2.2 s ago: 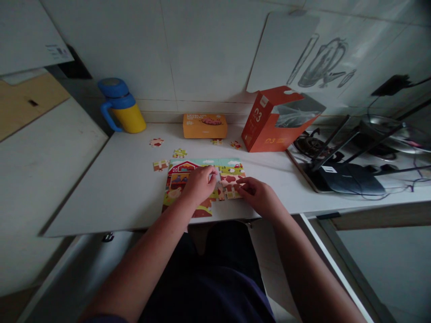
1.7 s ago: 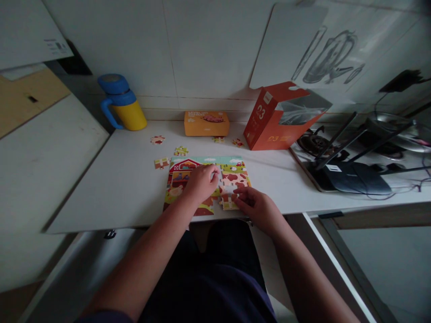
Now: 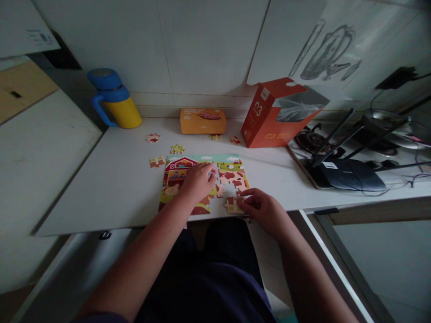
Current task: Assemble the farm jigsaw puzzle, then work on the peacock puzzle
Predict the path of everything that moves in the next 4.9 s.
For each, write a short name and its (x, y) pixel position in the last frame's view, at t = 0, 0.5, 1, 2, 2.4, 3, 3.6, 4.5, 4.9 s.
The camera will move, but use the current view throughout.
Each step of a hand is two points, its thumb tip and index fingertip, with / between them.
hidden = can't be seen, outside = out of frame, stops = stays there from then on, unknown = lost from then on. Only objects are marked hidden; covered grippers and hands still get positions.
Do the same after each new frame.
fence corner puzzle piece: (157, 161) (157, 161) (157, 161) (157, 161) (157, 161) (155, 160) (205, 160) (214, 165) (215, 165)
left hand: (212, 174)/(216, 175) (212, 174)/(216, 176) (212, 174)/(217, 176) (212, 175)/(216, 176) (191, 163)/(195, 162) (159, 167)/(152, 161) (204, 160)/(203, 157) (208, 165)/(212, 161) (212, 169)/(215, 163)
right hand: (239, 202)/(240, 197) (235, 202)/(236, 199) (237, 201)/(236, 198) (235, 211)/(228, 200) (236, 211)/(233, 200) (242, 208)/(239, 197) (243, 206)/(238, 198) (246, 202)/(241, 199) (245, 201)/(241, 198)

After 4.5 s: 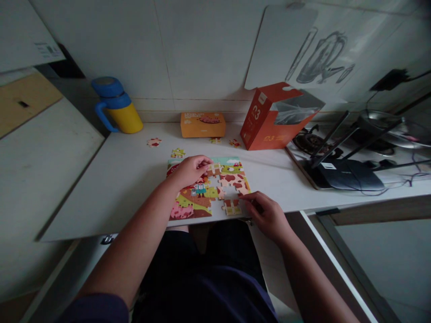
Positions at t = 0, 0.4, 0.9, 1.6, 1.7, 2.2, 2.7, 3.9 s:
fence corner puzzle piece: (214, 168) (215, 168) (215, 168) (255, 180) (256, 190) (248, 202) (249, 203) (243, 206)
left hand: (209, 168)/(213, 165) (213, 172)/(215, 166) (216, 173)/(216, 163) (224, 185)/(221, 178) (222, 184)/(220, 181) (231, 216)/(231, 209) stops
right hand: (247, 204)/(242, 201) (246, 202)/(241, 200) (244, 201)/(241, 199) (261, 180)/(260, 180) (262, 187)/(260, 186) (253, 200)/(250, 197) (253, 201)/(252, 199) (243, 205)/(239, 201)

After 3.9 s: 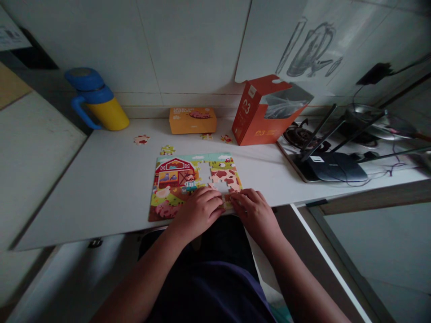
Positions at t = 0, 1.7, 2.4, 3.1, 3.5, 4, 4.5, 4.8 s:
brown and green path puzzle piece: (207, 136) (207, 136) (207, 136) (207, 144) (205, 190) (201, 201) (203, 204) (206, 207)
left hand: (221, 210)/(225, 206) (219, 218)/(219, 197) (218, 221)/(218, 197) (219, 221)/(214, 192) (189, 197)/(187, 191) (190, 197)/(192, 197) (192, 197)/(197, 197) (200, 202)/(204, 201)
right hand: (234, 201)/(230, 197) (231, 190)/(229, 188) (206, 142)/(207, 139) (205, 147)/(205, 147) (207, 189)/(207, 186) (205, 202)/(203, 201) (203, 203)/(207, 200) (216, 194)/(216, 193)

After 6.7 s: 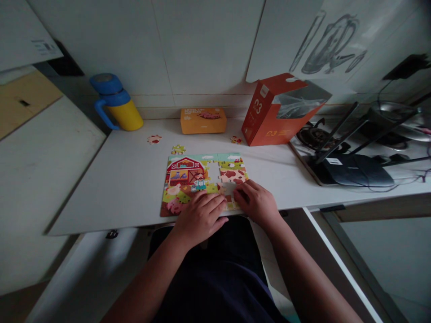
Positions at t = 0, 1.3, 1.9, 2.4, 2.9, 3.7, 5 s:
cow face puzzle piece: (236, 139) (236, 139) (229, 141) (230, 142) (229, 144) (216, 169) (215, 173)
right hand: (237, 192)/(237, 194) (235, 144)/(237, 143) (229, 146)/(236, 146) (226, 144)/(235, 143) (226, 149)/(231, 147) (215, 173)/(213, 168) (215, 181)/(209, 173)

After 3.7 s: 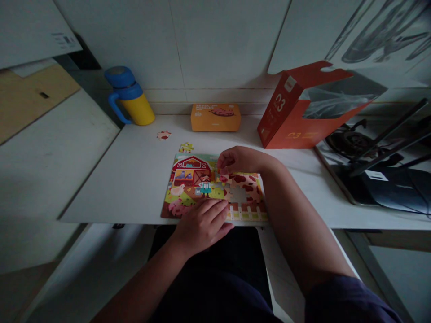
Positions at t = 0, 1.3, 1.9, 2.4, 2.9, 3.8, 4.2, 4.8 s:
pink brown-spotted puzzle piece: (164, 135) (164, 135) (164, 135) (164, 134) (174, 130) (243, 188) (243, 191) (244, 192)
left hand: (231, 225)/(231, 210) (230, 225)/(231, 211) (193, 167)/(195, 166) (169, 139)/(158, 138) (179, 134)/(171, 129) (243, 192)/(245, 190) (241, 194)/(244, 192) (243, 197)/(244, 198)
right hand: (222, 177)/(220, 171) (221, 185)/(216, 176) (222, 186)/(216, 179) (220, 186)/(216, 177) (216, 171)/(214, 169) (227, 149)/(228, 150) stops

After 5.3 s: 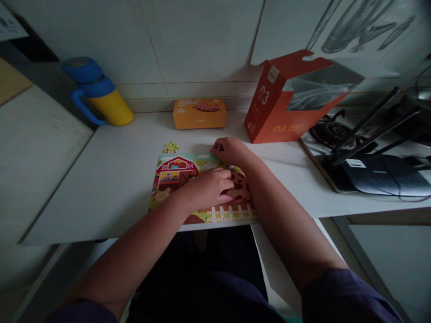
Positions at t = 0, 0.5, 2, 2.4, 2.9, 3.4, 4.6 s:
yellow-green puzzle piece: (171, 148) (171, 148) (198, 155) (207, 163) (206, 164) (206, 165) (211, 169)
left hand: (232, 199)/(230, 194) (202, 165)/(199, 165) (195, 158)/(191, 151) (203, 167)/(202, 161) (198, 163)/(200, 163) (198, 165)/(200, 164) (209, 186)/(208, 178)
right hand: (212, 151)/(214, 152) (213, 151)/(213, 153) (204, 153)/(206, 142) (209, 165)/(208, 162) (210, 170)/(208, 164) (210, 170)/(207, 162) (221, 173)/(222, 166)

